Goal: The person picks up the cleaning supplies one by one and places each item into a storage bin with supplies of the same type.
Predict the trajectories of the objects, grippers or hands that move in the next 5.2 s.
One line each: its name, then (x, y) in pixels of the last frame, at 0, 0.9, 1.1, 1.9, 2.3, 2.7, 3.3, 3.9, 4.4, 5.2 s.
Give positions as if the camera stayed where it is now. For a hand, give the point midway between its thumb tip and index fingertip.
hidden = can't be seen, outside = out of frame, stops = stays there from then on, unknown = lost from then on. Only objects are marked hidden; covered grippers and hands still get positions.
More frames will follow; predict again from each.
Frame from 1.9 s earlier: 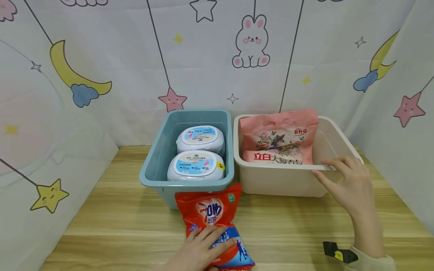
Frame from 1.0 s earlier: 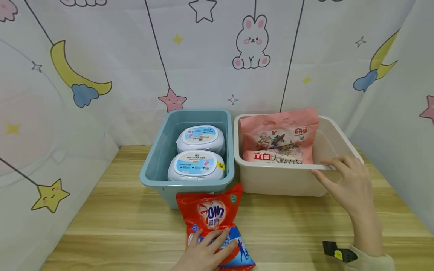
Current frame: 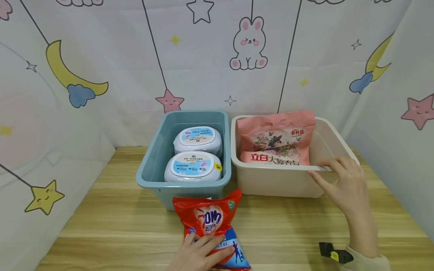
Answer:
red and blue OMO detergent bag: (212, 233) (225, 237) (229, 237) (244, 236) (252, 237) (259, 236) (265, 231) (270, 224) (274, 214) (275, 182)
left hand: (229, 263) (239, 270) outside outside outside outside outside outside (283, 256) (284, 210)

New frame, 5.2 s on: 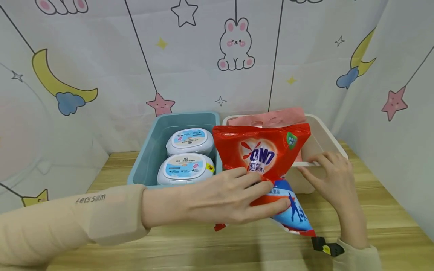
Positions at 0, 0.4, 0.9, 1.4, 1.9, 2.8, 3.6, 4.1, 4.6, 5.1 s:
red and blue OMO detergent bag: (262, 178) (262, 164) (258, 145) (262, 135) (261, 128) (263, 133) (258, 138) (255, 140) stops
left hand: (270, 206) (267, 190) (263, 168) (268, 154) (271, 141) (275, 143) (268, 151) (265, 156) (265, 159) (265, 162)

